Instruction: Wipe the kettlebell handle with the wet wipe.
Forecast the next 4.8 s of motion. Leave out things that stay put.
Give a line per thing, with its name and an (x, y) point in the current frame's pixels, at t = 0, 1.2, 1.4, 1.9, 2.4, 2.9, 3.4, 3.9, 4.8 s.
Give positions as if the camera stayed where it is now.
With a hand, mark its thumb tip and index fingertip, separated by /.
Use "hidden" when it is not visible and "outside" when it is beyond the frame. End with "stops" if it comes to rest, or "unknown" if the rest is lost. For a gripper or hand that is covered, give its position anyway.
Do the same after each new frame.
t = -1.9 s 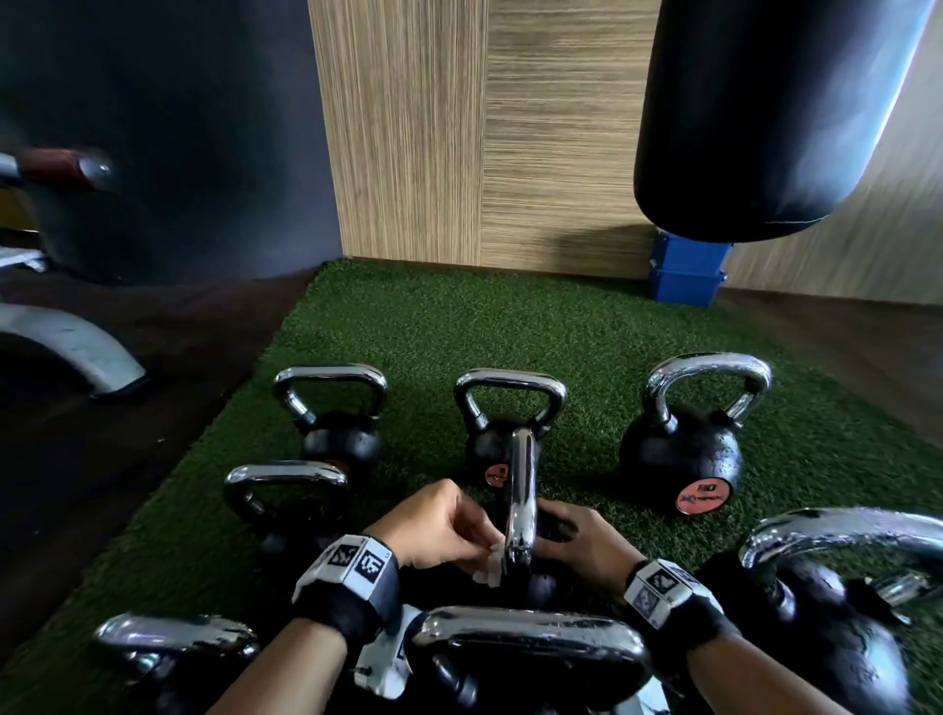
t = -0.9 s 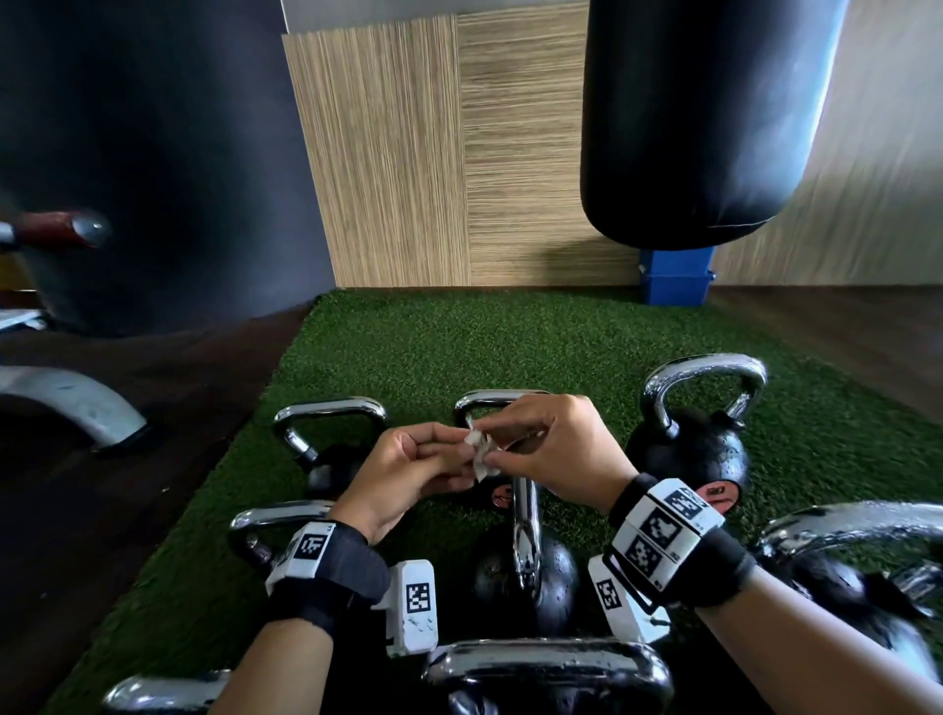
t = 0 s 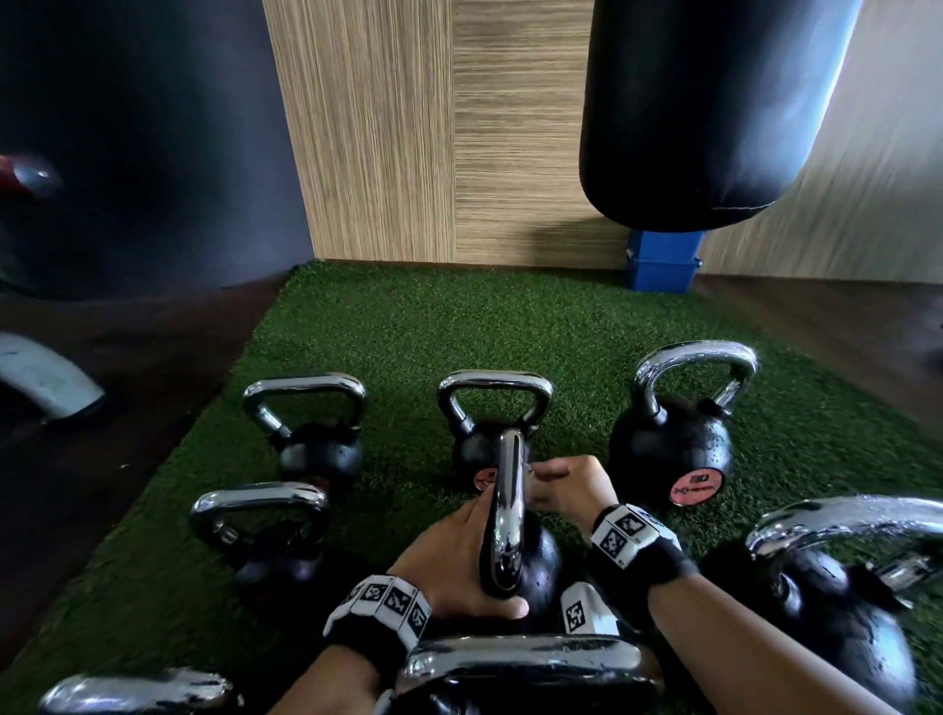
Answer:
white wet wipe: (530, 475) (490, 480) (488, 479) (504, 539) (515, 553) (520, 526) (524, 502) (529, 479) (529, 494)
black kettlebell with chrome handle: (511, 543) (492, 528) (490, 528) (490, 537) (507, 548) stops
left hand: (529, 609)/(506, 485) (515, 579)/(506, 492) (511, 574)/(506, 493) (510, 583)/(507, 509) (512, 614)/(509, 507) (512, 617)/(506, 502) (510, 615)/(510, 499) (513, 619)/(504, 507) (526, 622)/(518, 494)
right hand: (518, 491)/(525, 479) (491, 482)/(488, 461) (489, 486)/(484, 462) (505, 541)/(492, 521) (517, 564)/(503, 564) (507, 545)/(498, 544) (517, 503)/(514, 503) (517, 473)/(527, 470) (537, 485)/(532, 481)

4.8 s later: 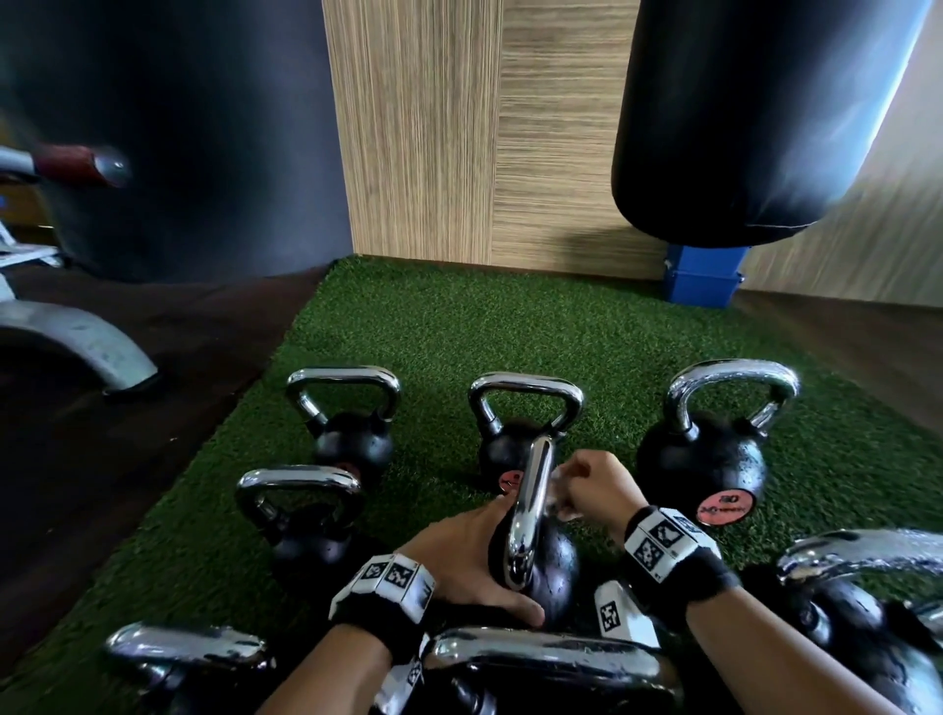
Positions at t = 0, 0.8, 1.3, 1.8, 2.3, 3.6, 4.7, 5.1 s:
white wet wipe: (554, 498) (580, 491) (612, 516) (639, 575) (632, 603) (574, 645) (681, 707) outside
left hand: (546, 621)/(544, 497) (518, 567)/(486, 542) (462, 526)/(436, 521) (412, 636)/(461, 631) outside/(481, 699) outside/(503, 643) outside/(518, 669) outside/(512, 644)
right hand: (562, 490)/(558, 485) (574, 462)/(565, 470) (615, 496)/(584, 489) (647, 579)/(609, 550) (643, 598)/(613, 570) (602, 664)/(574, 648) (672, 686)/(678, 683) outside

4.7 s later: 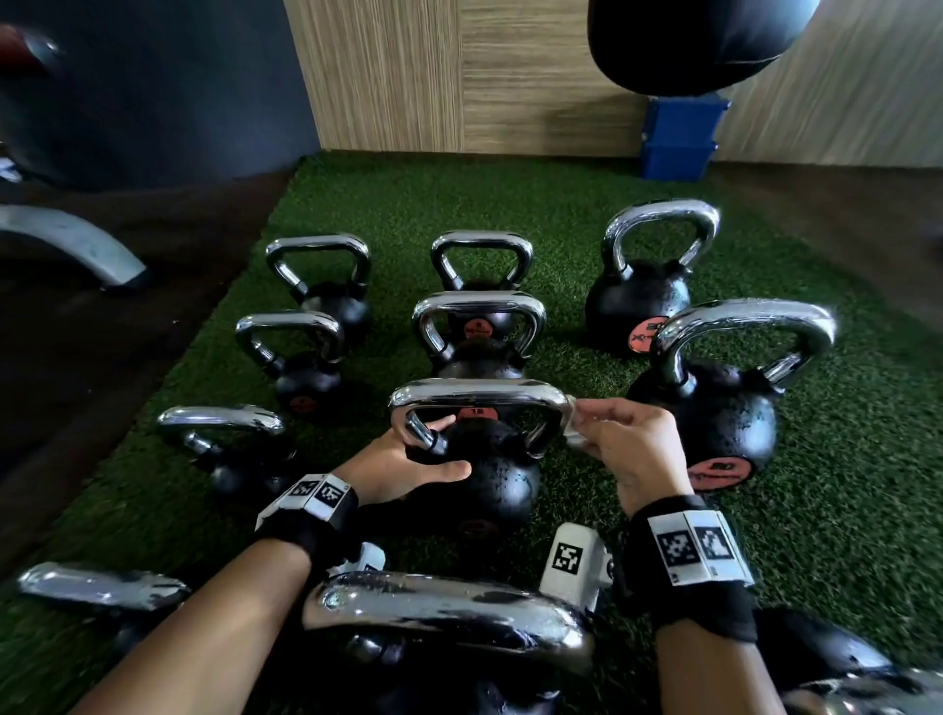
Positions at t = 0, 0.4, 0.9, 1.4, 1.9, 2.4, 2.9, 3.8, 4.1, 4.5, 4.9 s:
white wet wipe: (572, 425) (555, 460) (558, 356) (493, 348) (489, 378) (451, 376) (402, 384) (410, 452) (454, 409) (461, 394) (468, 377)
left hand: (473, 469)/(464, 422) (479, 471)/(463, 415) (430, 314)/(438, 306) (474, 331)/(496, 336) (482, 374)/(488, 355) (448, 385)/(456, 365) (397, 400)/(407, 375) (428, 438)/(418, 447) (462, 399)/(440, 423) (469, 408)/(474, 427) (485, 377)/(492, 365)
right hand: (567, 414)/(570, 410) (549, 452)/(552, 443) (562, 359)/(549, 317) (488, 337)/(517, 301) (512, 465)/(517, 432) (513, 456)/(523, 446) (514, 458)/(519, 444) (526, 489)/(532, 460) (522, 512)/(504, 502) (492, 461)/(514, 416) (487, 461)/(509, 422)

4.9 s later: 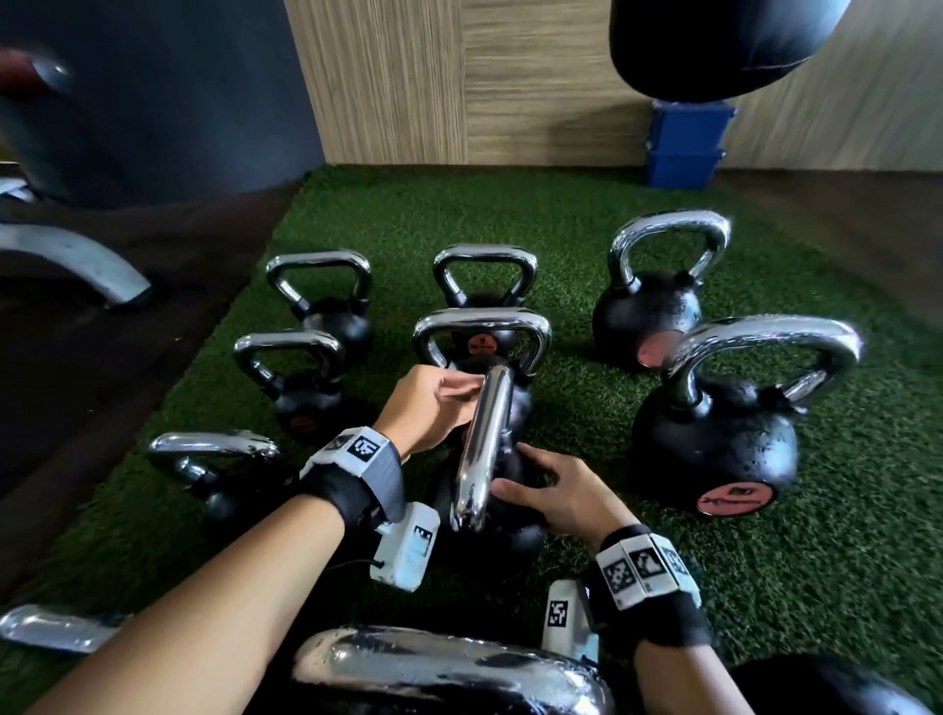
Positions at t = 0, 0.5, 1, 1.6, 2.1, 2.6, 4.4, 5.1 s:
white wet wipe: (470, 398) (479, 376) (463, 431) (454, 418) (444, 406) (478, 353) (508, 383) (492, 505)
left hand: (487, 397)/(495, 385) (472, 379)/(486, 361) (457, 439)/(468, 426) (452, 541)/(453, 520) (436, 421)/(436, 397) (455, 359)/(429, 342) (472, 552)/(475, 454) (465, 564)/(490, 464)
right hand: (490, 487)/(513, 443) (494, 487)/(514, 442) (492, 487)/(514, 442) (491, 489)/(513, 444) (516, 392)/(517, 362) (484, 377)/(487, 335) (516, 396)/(512, 370) (492, 522)/(504, 499)

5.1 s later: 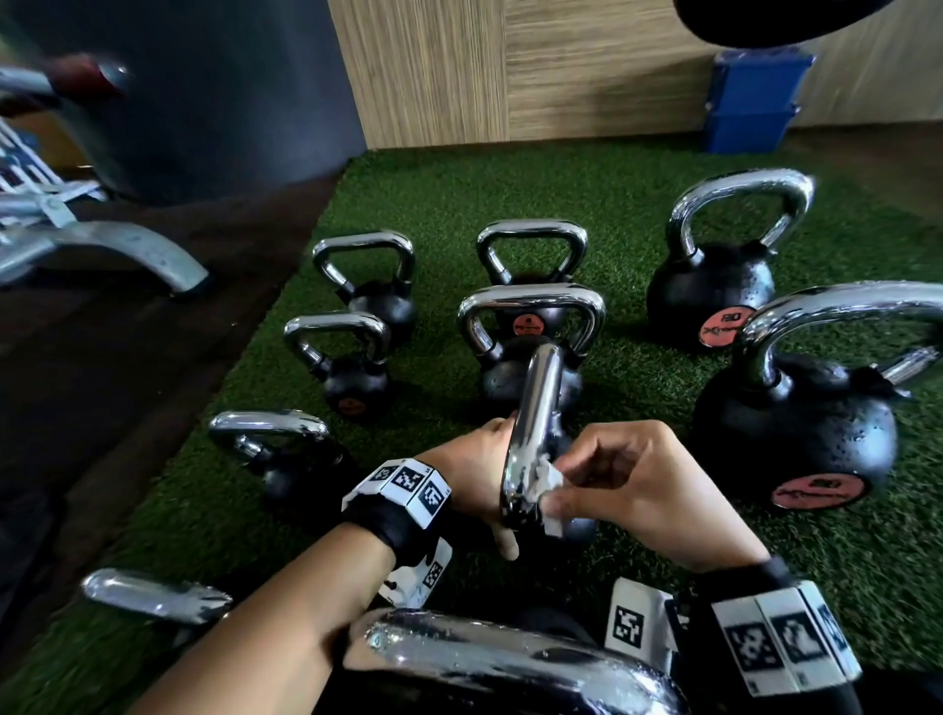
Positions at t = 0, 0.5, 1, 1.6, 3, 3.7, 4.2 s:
white wet wipe: (547, 491) (550, 512) (549, 502) (547, 491) hidden hidden (611, 453)
left hand: (515, 551)/(540, 448) (521, 556)/(542, 432) (521, 563)/(535, 430) (528, 567)/(560, 443) (520, 566)/(533, 428) (579, 511)/(503, 449) (464, 483)/(500, 427)
right hand: (547, 509)/(559, 485) (548, 521)/(540, 503) (535, 498)/(527, 496) (538, 480)/(527, 462) (554, 382)/(566, 383) (556, 383)/(537, 332) (605, 433)/(594, 406)

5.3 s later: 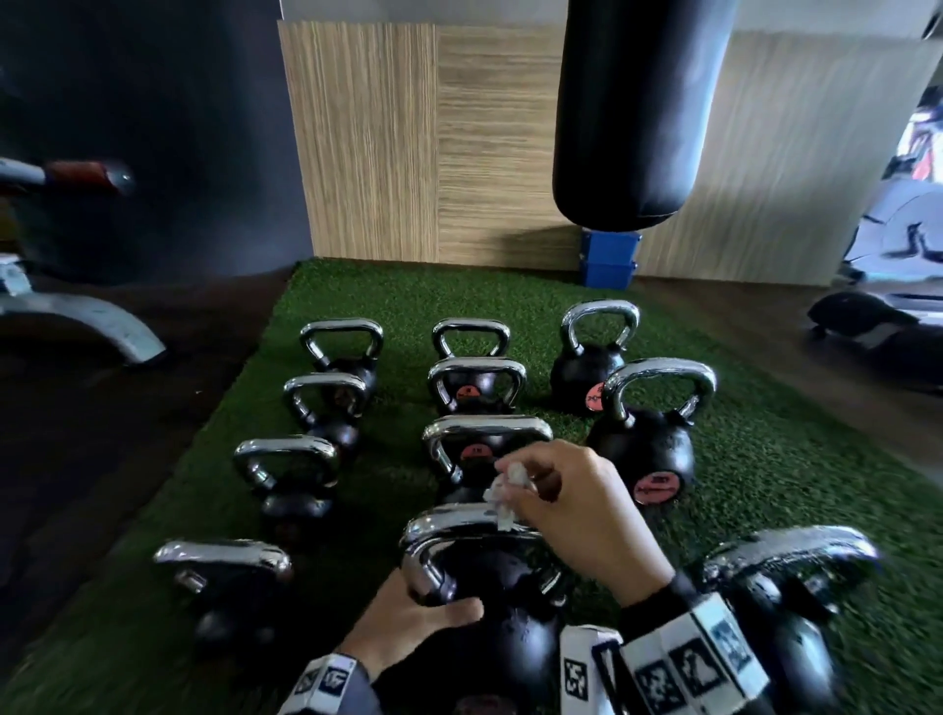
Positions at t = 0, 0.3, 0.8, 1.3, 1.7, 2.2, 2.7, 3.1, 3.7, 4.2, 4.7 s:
white wet wipe: (508, 491) (490, 506) (502, 529) (557, 522) (584, 534) (594, 564) (590, 617) (519, 527) (487, 495) (448, 510) (404, 532)
left hand: (483, 623)/(471, 576) (476, 577)/(475, 552) (472, 578)/(470, 551) (472, 579)/(471, 551) (473, 581)/(471, 550) (473, 582)/(473, 551) (451, 643)/(450, 596) (480, 465)/(495, 444) (485, 495)/(481, 456) (438, 517)/(440, 489) (384, 537)/(401, 521)
right hand: (497, 492)/(498, 471) (486, 495)/(482, 495) (505, 526)/(478, 511) (572, 532)/(553, 535) (593, 545)/(580, 527) (588, 579)/(591, 600) (585, 624)/(587, 635) (528, 552)/(543, 535) (558, 553)/(589, 466) (518, 607)/(525, 569) (520, 606)/(524, 566)

